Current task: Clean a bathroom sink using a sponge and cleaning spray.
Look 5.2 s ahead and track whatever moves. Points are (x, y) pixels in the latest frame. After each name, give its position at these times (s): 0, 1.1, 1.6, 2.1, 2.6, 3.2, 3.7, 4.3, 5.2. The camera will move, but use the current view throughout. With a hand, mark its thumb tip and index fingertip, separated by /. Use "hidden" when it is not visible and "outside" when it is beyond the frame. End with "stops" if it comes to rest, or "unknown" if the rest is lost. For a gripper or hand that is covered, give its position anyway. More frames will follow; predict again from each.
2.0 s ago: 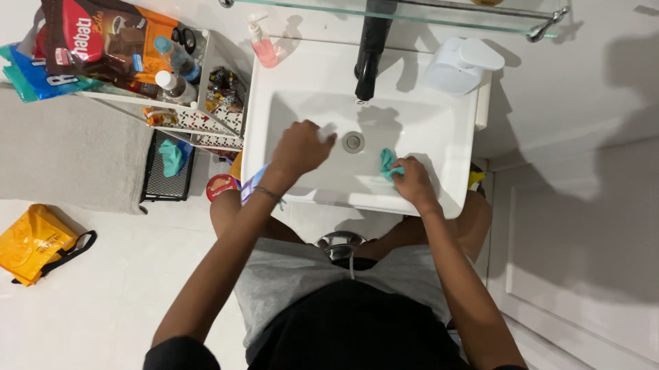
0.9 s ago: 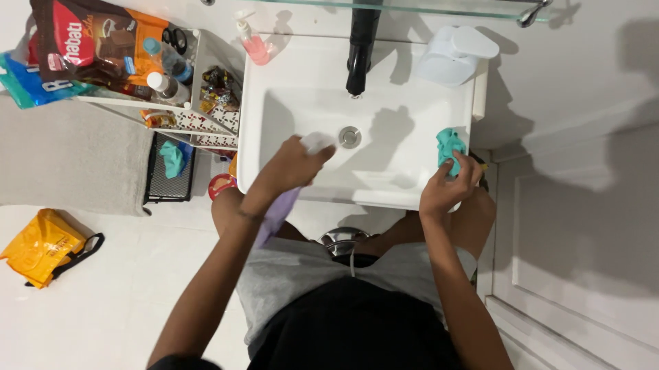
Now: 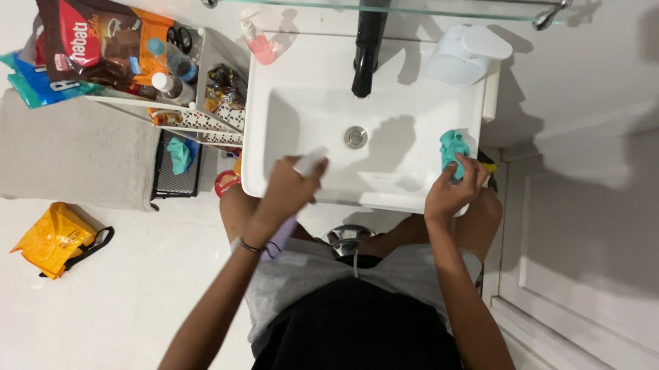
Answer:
purple cleaning spray bottle: (285, 224) (256, 248) outside outside outside stops
teal cleaning cloth: (454, 152) (459, 157) (453, 157) (440, 153) (401, 125) (360, 131) (310, 137) (317, 136) (283, 89)
left hand: (325, 159)/(319, 162) (268, 181)/(271, 202) outside outside unknown
right hand: (455, 166)/(457, 156) (458, 170)/(462, 161) (453, 171)/(457, 161) (438, 168)/(442, 156) (418, 135)/(417, 133) (372, 136)/(369, 132) (325, 140)/(323, 142) (327, 144)/(323, 141) (290, 94)/(284, 80)

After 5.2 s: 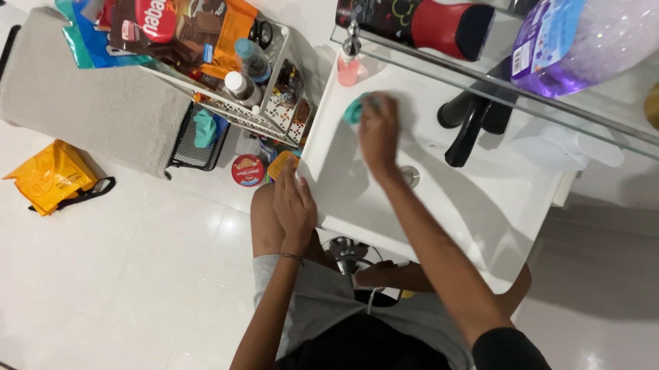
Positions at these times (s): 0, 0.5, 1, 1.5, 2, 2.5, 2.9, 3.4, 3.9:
teal cleaning cloth: (355, 111) (323, 109) (312, 125) (424, 237) (383, 221) (519, 197) (487, 259) (486, 265) (380, 238)
left hand: (301, 178)/(291, 157) (295, 183)/(279, 157) (289, 189)/(274, 158) (298, 175)/(286, 157) (305, 174)/(289, 156) (308, 175)/(292, 157) (305, 174)/(293, 162) (295, 175)/(293, 160) (292, 175)/(293, 159)
right hand: (361, 118)/(359, 103) (324, 141)/(315, 122) (318, 152)/(305, 135) (428, 252)/(421, 236) (387, 236)/(386, 221) (507, 213)/(521, 192) (468, 266)/(494, 248) (455, 266)/(490, 253) (369, 255)/(386, 231)

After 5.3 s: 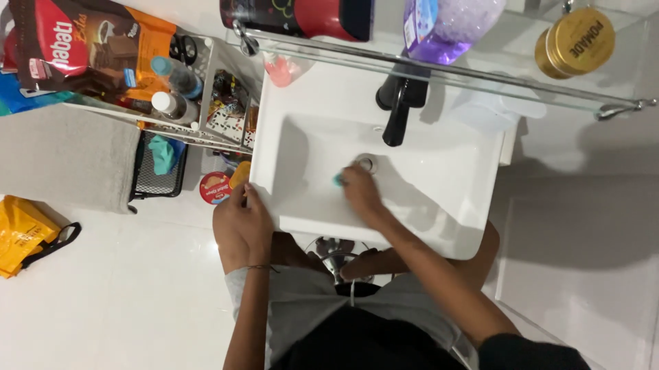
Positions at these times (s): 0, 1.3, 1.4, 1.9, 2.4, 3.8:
teal cleaning cloth: (339, 180) (293, 197) (300, 208) (291, 135) (317, 143) (289, 182)
right hand: (346, 178)/(344, 179) (299, 199)/(302, 197) (303, 208)/(304, 206) (293, 147)/(293, 137) (319, 152)/(319, 145) (284, 201)/(293, 198)

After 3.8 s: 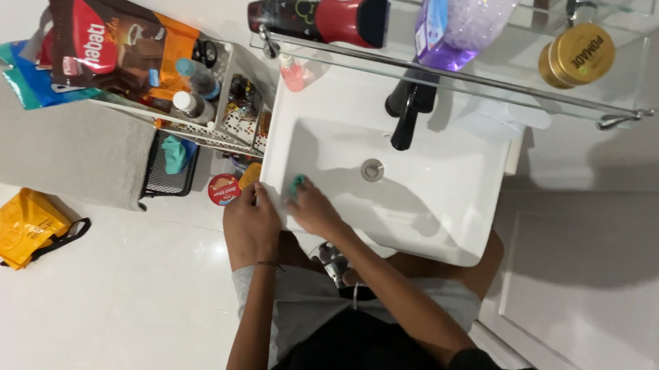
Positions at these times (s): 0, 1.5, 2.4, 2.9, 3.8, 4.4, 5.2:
teal cleaning cloth: (298, 185) (308, 195) (377, 175) (320, 208) (402, 208) (353, 221) (346, 189)
left hand: (259, 183)/(263, 186) (259, 183)/(261, 185) (259, 185)/(261, 185) (255, 188)/(259, 186) (368, 255)/(367, 231) (248, 245)/(245, 235) (267, 195)/(260, 177)
right hand: (293, 203)/(300, 201) (309, 209)/(315, 185) (361, 194)/(379, 168) (315, 235)/(323, 203) (395, 224)/(401, 210) (348, 259)/(352, 226) (334, 201)/(348, 183)

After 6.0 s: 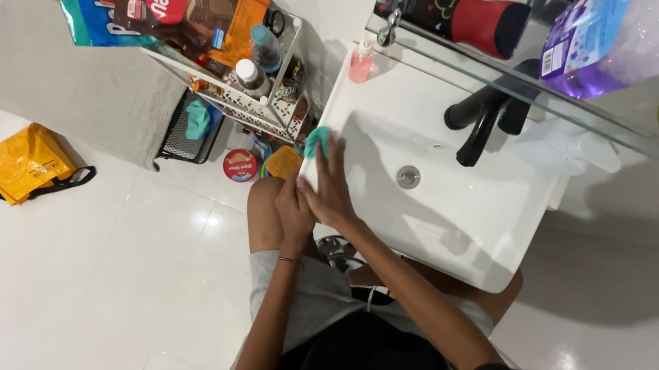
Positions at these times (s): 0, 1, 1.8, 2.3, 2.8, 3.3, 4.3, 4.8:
teal cleaning cloth: (316, 142) (311, 144) (307, 151) (446, 242) (495, 185) (422, 232) (415, 168) (434, 181)
left hand: (299, 181)/(301, 164) (290, 189)/(290, 172) (255, 191)/(260, 174) (304, 177)/(292, 156) (324, 193)/(307, 160) (386, 245)/(372, 216) (365, 254)/(365, 225) (313, 175)/(300, 149)
right hand: (303, 172)/(330, 139) (301, 183)/(319, 143) (296, 188)/(319, 150) (429, 265)/(446, 244) (472, 209)/(501, 189) (410, 265)/(435, 241) (414, 181)/(416, 178) (432, 191)/(432, 186)

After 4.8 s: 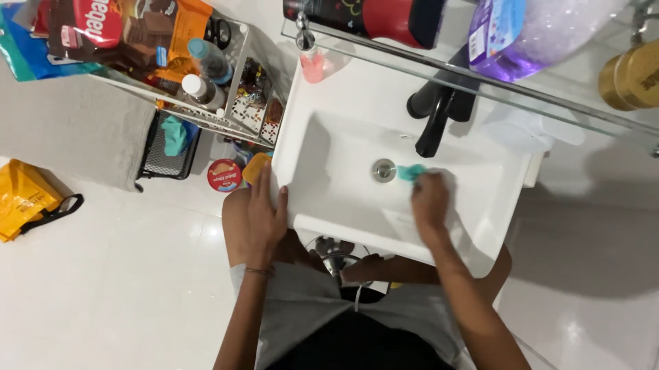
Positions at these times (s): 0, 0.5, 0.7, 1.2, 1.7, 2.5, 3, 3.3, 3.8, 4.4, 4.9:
teal cleaning cloth: (411, 173) (317, 132) (314, 193) (346, 196) (354, 190) (328, 188) (322, 185) (298, 115) (272, 223) (297, 219) (454, 208)
left hand: (279, 187)/(263, 163) (281, 189)/(263, 164) (280, 191)/(263, 165) (283, 192)/(264, 164) (284, 192)/(266, 165) (281, 192)/(265, 165) (279, 193)/(268, 167) (264, 196)/(263, 175) (217, 259)/(229, 230) (224, 253)/(230, 225) (315, 228)/(284, 202)
right hand: (410, 183)/(410, 177) (314, 146)/(318, 144) (323, 203)/(321, 197) (360, 202)/(354, 194) (370, 192)/(367, 189) (341, 186)/(335, 182) (328, 189)/(324, 180) (305, 127)/(306, 112) (287, 236)/(273, 230) (311, 238)/(311, 231) (475, 219)/(474, 199)

